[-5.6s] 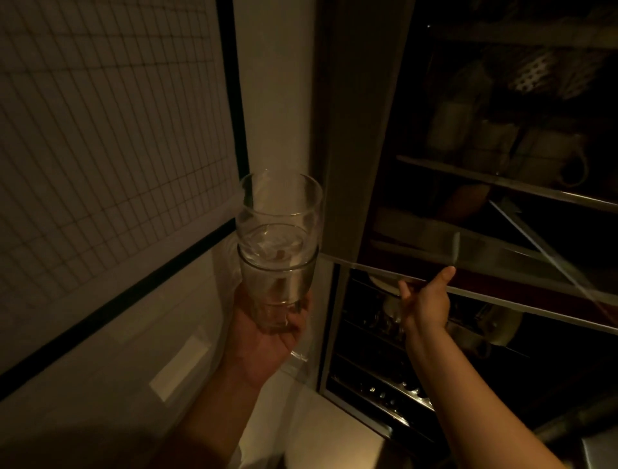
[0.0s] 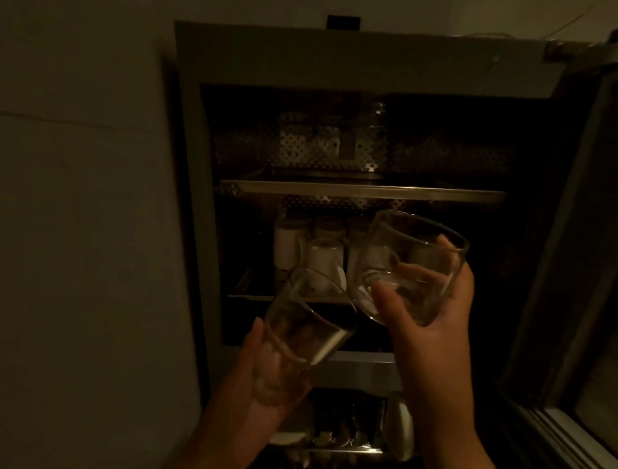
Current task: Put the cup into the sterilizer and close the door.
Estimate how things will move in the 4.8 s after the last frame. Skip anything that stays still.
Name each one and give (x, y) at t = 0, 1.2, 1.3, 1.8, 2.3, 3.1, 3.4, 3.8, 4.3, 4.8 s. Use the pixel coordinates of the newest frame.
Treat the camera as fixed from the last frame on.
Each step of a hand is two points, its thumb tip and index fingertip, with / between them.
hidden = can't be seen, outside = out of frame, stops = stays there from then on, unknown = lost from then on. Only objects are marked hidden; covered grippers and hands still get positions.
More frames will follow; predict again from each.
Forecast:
short clear glass cup: (409, 268) (461, 215) (467, 215) (464, 192) (443, 162) (424, 156) (420, 158) (413, 155) stops
tall clear glass cup: (301, 332) (322, 219) (332, 216) (341, 188) (354, 137) (340, 141) (335, 144) stops
left hand: (268, 314)/(307, 318) (316, 226)/(279, 212) (323, 222)/(286, 203) (345, 195)/(273, 170) (373, 150)/(317, 114) (357, 145)/(342, 106) (354, 146)/(337, 110) (359, 137)/(334, 120) (352, 148)/(329, 114) (366, 181)/(355, 170)
right hand: (371, 287)/(443, 230) (449, 226)/(508, 180) (455, 221)/(521, 180) (442, 205)/(514, 159) (422, 180)/(472, 142) (410, 173)/(434, 134) (405, 169)/(425, 131) (393, 165)/(410, 132) (391, 158)/(408, 138) (382, 176)/(386, 172)

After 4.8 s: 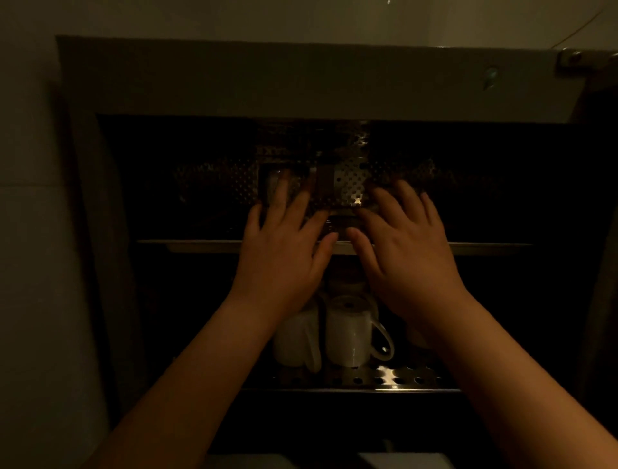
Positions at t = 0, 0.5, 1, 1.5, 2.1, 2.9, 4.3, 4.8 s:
short clear glass cup: (391, 191) (437, 195) (464, 194) (481, 209) (481, 209) hidden hidden hidden
tall clear glass cup: (282, 186) (264, 189) (256, 185) (254, 194) (254, 194) hidden hidden hidden
left hand: (331, 233)/(320, 216) (312, 226)/(290, 221) (309, 221)/(280, 226) (325, 277)/(300, 237) (555, 464)/(475, 333) unknown
right hand: (352, 227)/(360, 217) (414, 220)/(417, 225) (437, 221)/(440, 220) (382, 285)/(401, 233) outside unknown

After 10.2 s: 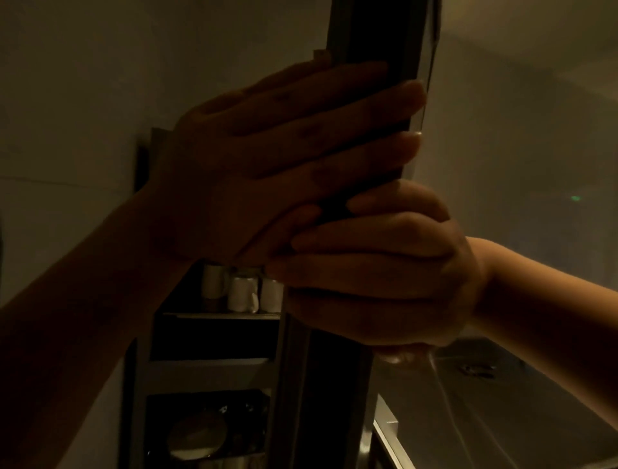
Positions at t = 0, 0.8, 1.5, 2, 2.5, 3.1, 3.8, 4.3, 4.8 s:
sterilizer glass door with red control panel: hidden (311, 224) (283, 263) (281, 258) (275, 256) (258, 313) stops
sterilizer glass door with recessed silver handle: (388, 440) (388, 440) (388, 440) (388, 440) (388, 440) (388, 440) outside outside outside

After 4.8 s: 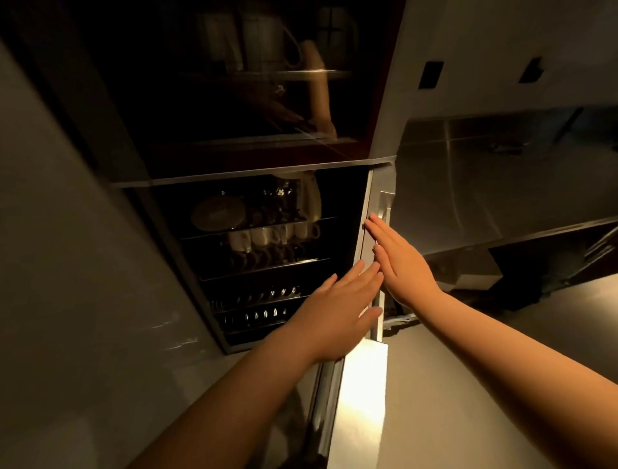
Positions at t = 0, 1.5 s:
sterilizer glass door with recessed silver handle: (355, 334) (285, 227)
left hand: (382, 301)/(386, 260) (268, 231)/(251, 198)
right hand: (373, 242)/(365, 218) (291, 224)/(281, 194)

